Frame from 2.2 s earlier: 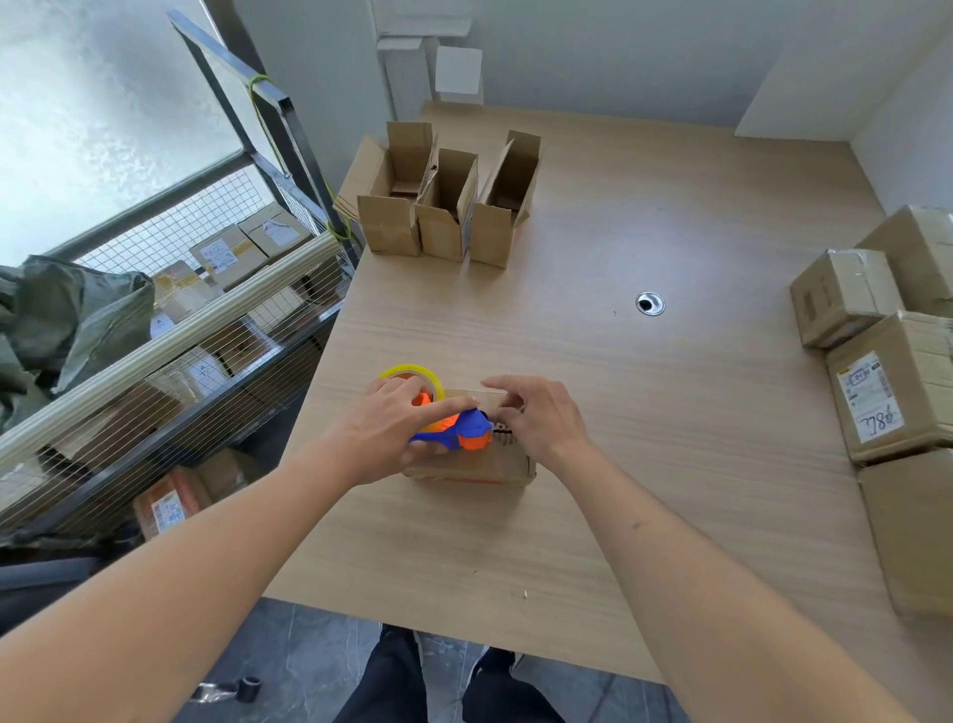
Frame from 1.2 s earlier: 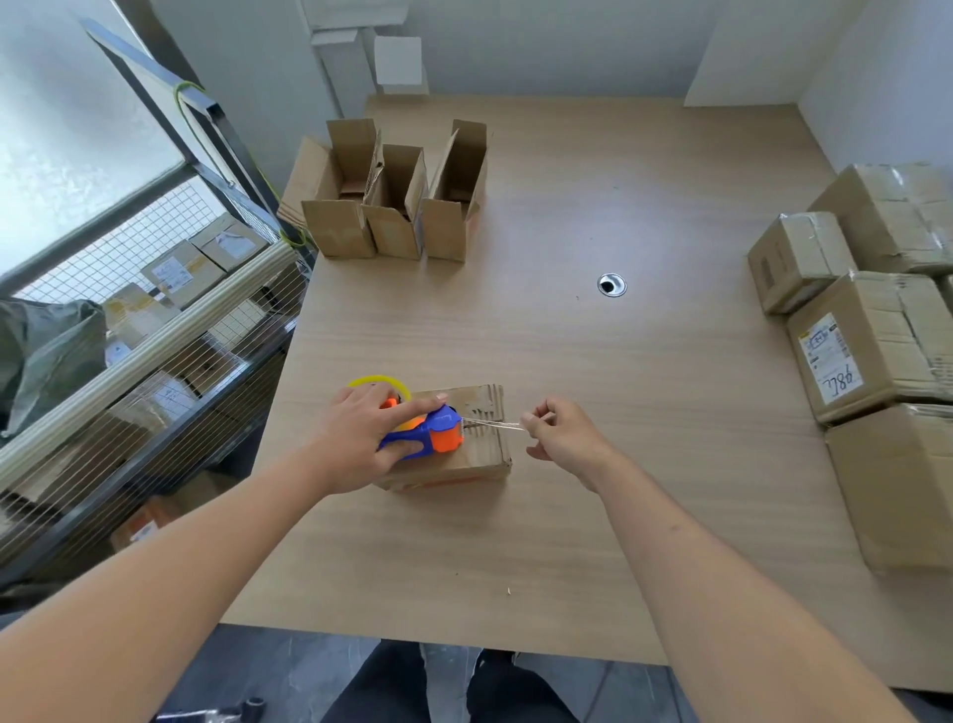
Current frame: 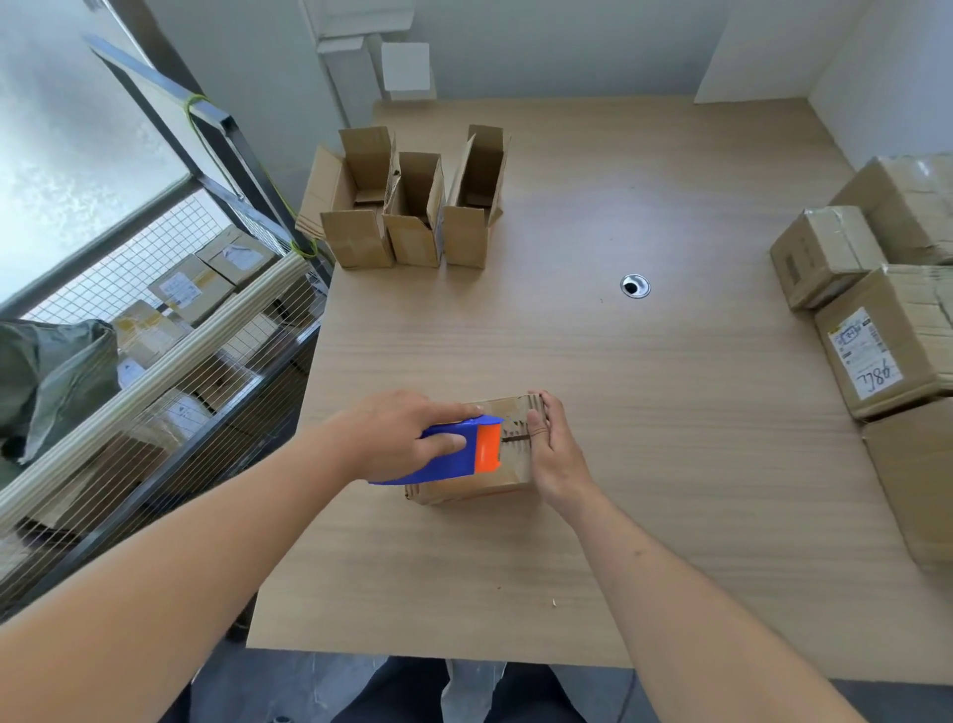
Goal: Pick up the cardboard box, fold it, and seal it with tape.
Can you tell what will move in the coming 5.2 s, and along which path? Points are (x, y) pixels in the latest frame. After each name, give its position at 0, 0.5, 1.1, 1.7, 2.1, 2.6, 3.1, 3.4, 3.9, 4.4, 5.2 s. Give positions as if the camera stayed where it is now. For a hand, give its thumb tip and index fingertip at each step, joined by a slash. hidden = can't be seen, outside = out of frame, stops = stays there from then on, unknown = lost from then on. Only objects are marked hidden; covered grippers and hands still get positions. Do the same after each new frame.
blue and orange tape dispenser: (435, 452) (314, 452) (340, 466) (355, 484) (326, 489) (310, 423) (334, 425) (351, 436) (328, 481) (349, 477) (385, 470)
small cardboard box with torn top seam: (474, 450) (470, 449) (463, 447) (471, 443) (471, 443) (444, 416) (454, 409) (454, 409) (454, 409) (454, 409) (458, 390)
left hand: (454, 429)/(479, 399) (341, 429)/(363, 415) (361, 440)/(381, 425) (368, 456)/(386, 449) (344, 462)/(354, 460) (312, 439)/(317, 379) (334, 449)/(358, 392) (348, 451)/(378, 393) (335, 469)/(367, 429) (358, 462)/(387, 426) (390, 460)/(412, 419)
right hand: (532, 412)/(531, 396) (529, 410)/(531, 394) (509, 425)/(512, 400) (405, 439)/(504, 392) (401, 448)/(494, 392) (445, 468)/(404, 397) (384, 407)/(376, 394) (405, 411)/(398, 406) (521, 444)/(517, 445) (508, 449)/(503, 444) (481, 453)/(466, 423)

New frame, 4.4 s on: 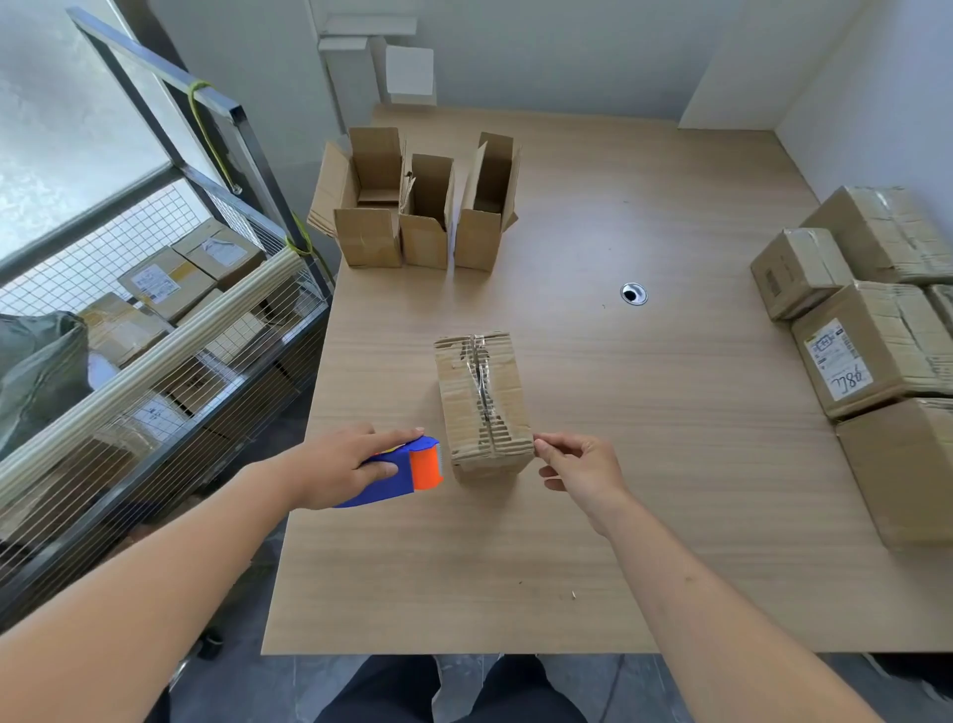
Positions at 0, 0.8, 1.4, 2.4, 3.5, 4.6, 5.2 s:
blue and orange tape dispenser: (384, 473) (418, 466) (409, 485) (389, 449) (351, 410) (364, 432) (385, 451)
small cardboard box with torn top seam: (484, 405) (483, 388) (480, 389) (479, 389) (476, 373) (454, 383) (454, 383)
left hand: (393, 457)/(421, 422) (423, 456)/(444, 415) (412, 472)/(431, 435) (391, 432)/(398, 399) (349, 426)/(365, 370) (351, 460)/(380, 408) (366, 475)/(404, 425)
right hand: (537, 445)/(533, 439) (507, 450)/(493, 419) (492, 442)/(487, 422) (460, 451)/(492, 412) (439, 425)/(450, 386) (402, 432)/(396, 414) (430, 418)/(429, 433)

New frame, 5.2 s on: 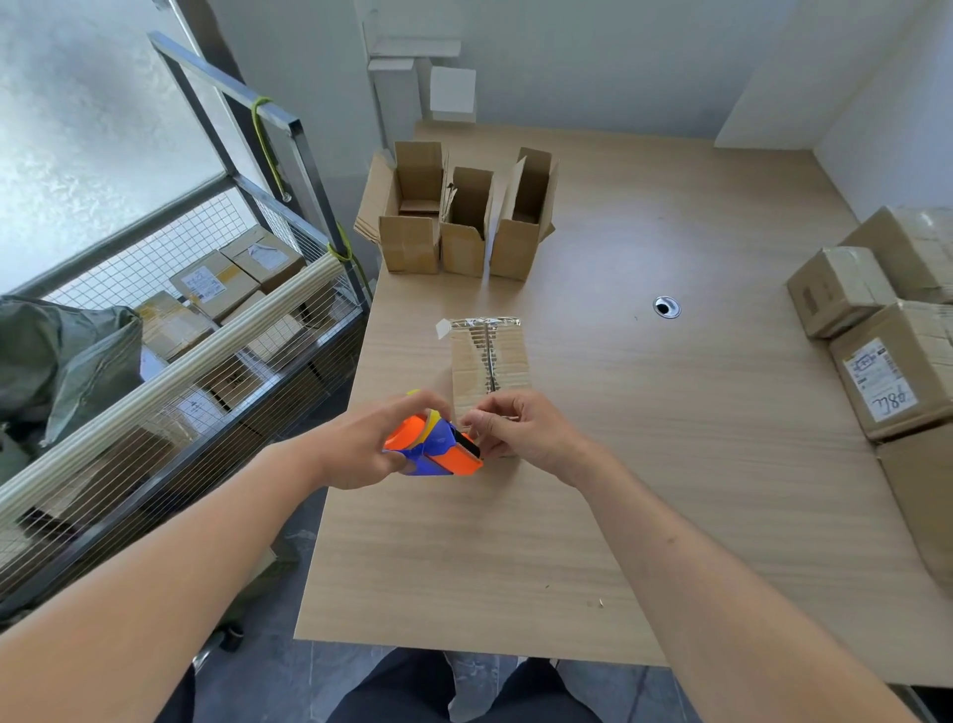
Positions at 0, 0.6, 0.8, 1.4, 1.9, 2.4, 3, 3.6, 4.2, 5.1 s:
blue and orange tape dispenser: (427, 443) (434, 451) (429, 446) (387, 440) (398, 431) (412, 436) (426, 449) (422, 466) (426, 452) (404, 467)
small cardboard box with torn top seam: (490, 382) (490, 382) (490, 382) (490, 382) (490, 382) (498, 380) (501, 378) (494, 378) (495, 378) (522, 410)
left hand: (408, 465)/(447, 419) (429, 453)/(462, 404) (427, 440)/(460, 394) (395, 428)/(425, 398) (415, 413)/(441, 388) (424, 418)/(450, 391) (426, 437)/(453, 405) (431, 438)/(431, 439) (431, 440)/(423, 413) (522, 471)/(530, 438)
right hand: (471, 414)/(468, 429) (492, 423)/(494, 423) (506, 423)/(507, 425) (546, 420)/(548, 420) (539, 418)/(548, 402) (506, 430)/(523, 418) (492, 411)/(508, 363) (475, 427)/(501, 365) (468, 432)/(500, 370) (529, 477)/(531, 396)

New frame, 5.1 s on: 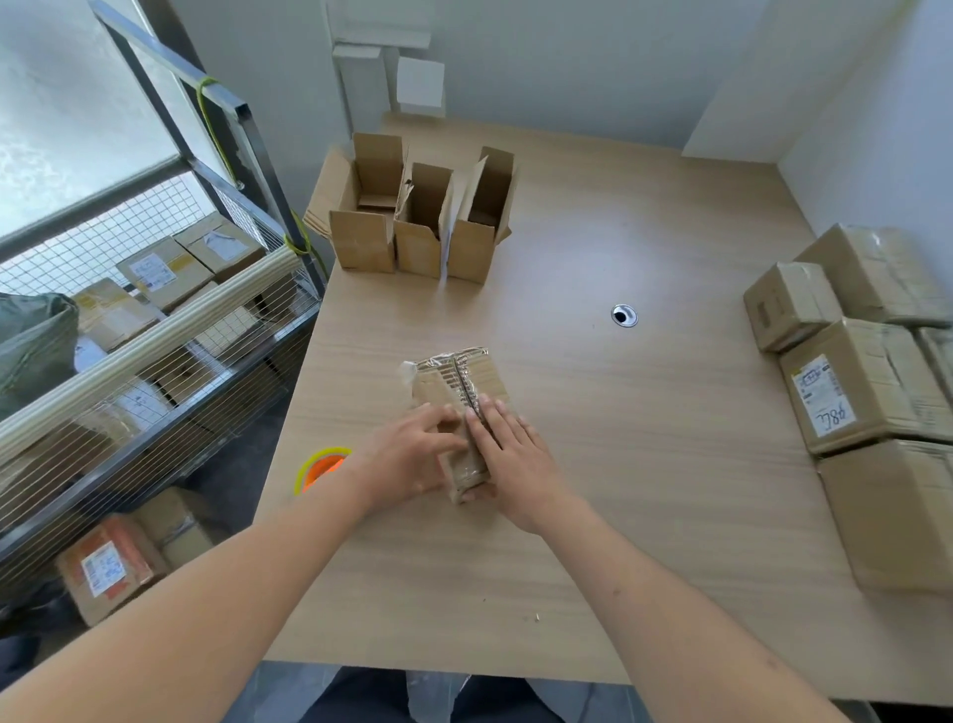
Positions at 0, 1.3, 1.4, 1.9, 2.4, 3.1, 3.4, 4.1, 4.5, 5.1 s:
small cardboard box with torn top seam: (462, 420) (490, 443) (490, 442) (491, 444) (517, 444) (522, 434) (525, 435) (520, 434) (523, 432) (513, 433)
left hand: (456, 485)/(466, 451) (499, 522)/(492, 466) (500, 518)/(496, 462) (485, 547)/(492, 469) (468, 460)/(501, 453) (470, 500)/(478, 460) (478, 514)/(477, 468) (488, 506)/(469, 493) (474, 487)/(490, 460) (476, 516)/(489, 488)
right hand: (467, 490)/(472, 406) (550, 493)/(540, 461) (552, 486)/(542, 457) (533, 516)/(531, 448) (536, 514)/(541, 427) (558, 474)/(539, 407) (505, 509)/(538, 405) (493, 518)/(525, 410) (523, 508)/(522, 407) (502, 504)/(510, 414)

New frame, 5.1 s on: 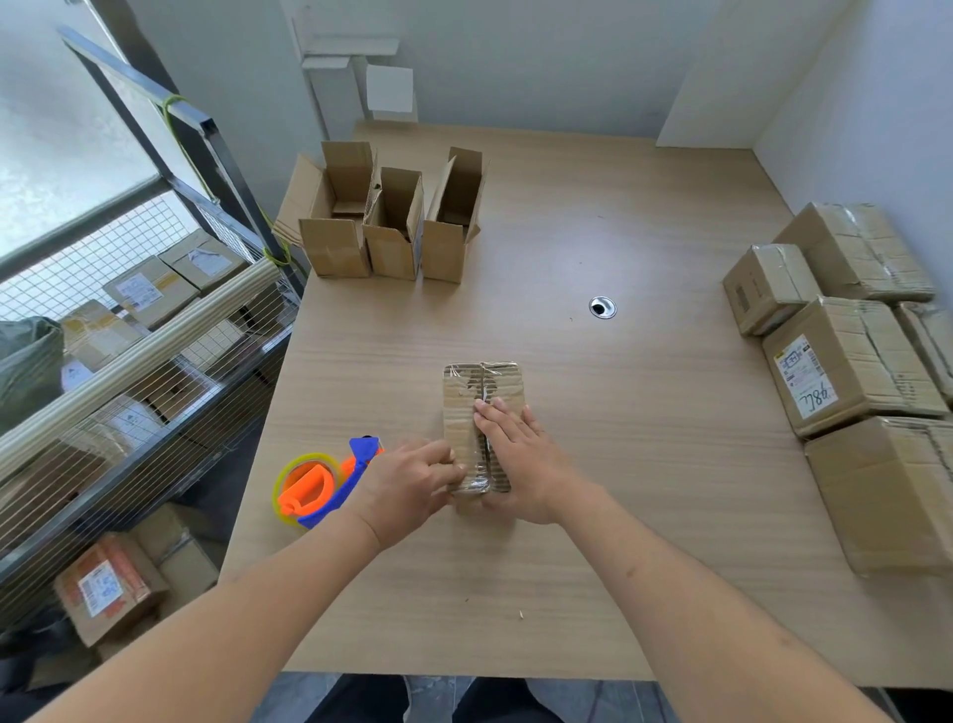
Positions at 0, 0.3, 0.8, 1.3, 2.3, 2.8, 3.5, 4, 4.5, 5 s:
small cardboard box with torn top seam: (484, 429) (486, 430) (487, 430) (495, 420) (734, 421) (859, 463) (767, 367) (732, 325) (712, 298) (730, 280)
left hand: (448, 514)/(459, 486) (430, 482)/(456, 478) (401, 473)/(429, 424) (398, 423)/(404, 380) (641, 375)/(676, 294) (839, 440)/(841, 366) (745, 312)/(740, 275) (734, 281)/(721, 255) (694, 285)/(680, 264) (693, 268)/(680, 247)
right hand: (474, 501)/(479, 410) (450, 501)/(479, 410) (429, 471)/(483, 410) (434, 452)/(479, 387) (677, 473)/(806, 385) outside (800, 355)/(832, 313) (758, 308)/(781, 275) (721, 282)/(746, 262) (727, 266)/(731, 248)

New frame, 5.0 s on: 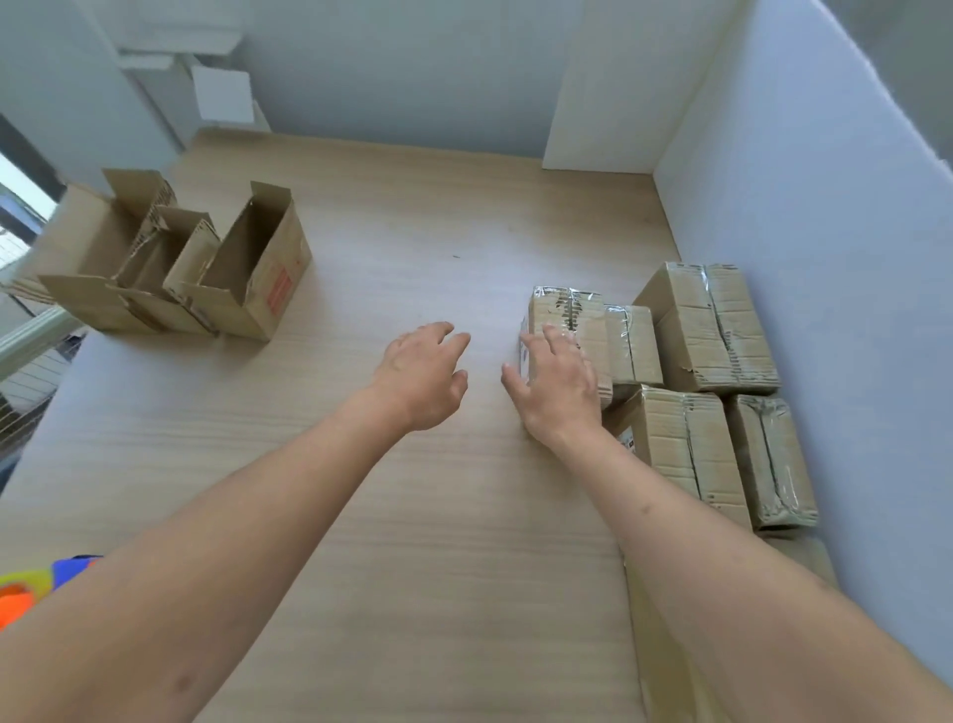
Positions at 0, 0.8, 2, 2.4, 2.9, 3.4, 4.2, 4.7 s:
narrow open cardboard box: (252, 265) (252, 265) (252, 265) (252, 265) (253, 265) (216, 378) (162, 606) (193, 676)
left hand: (461, 367)/(460, 333) (219, 480)/(223, 424) outside (59, 342)/(83, 303) (81, 341)/(102, 309) (10, 435)/(48, 396) outside/(72, 569) outside
right hand: (508, 363)/(527, 334) (249, 469)/(288, 416) outside/(50, 392) (124, 326)/(156, 296) (190, 319)/(174, 297) (130, 451)/(123, 444) outside outside

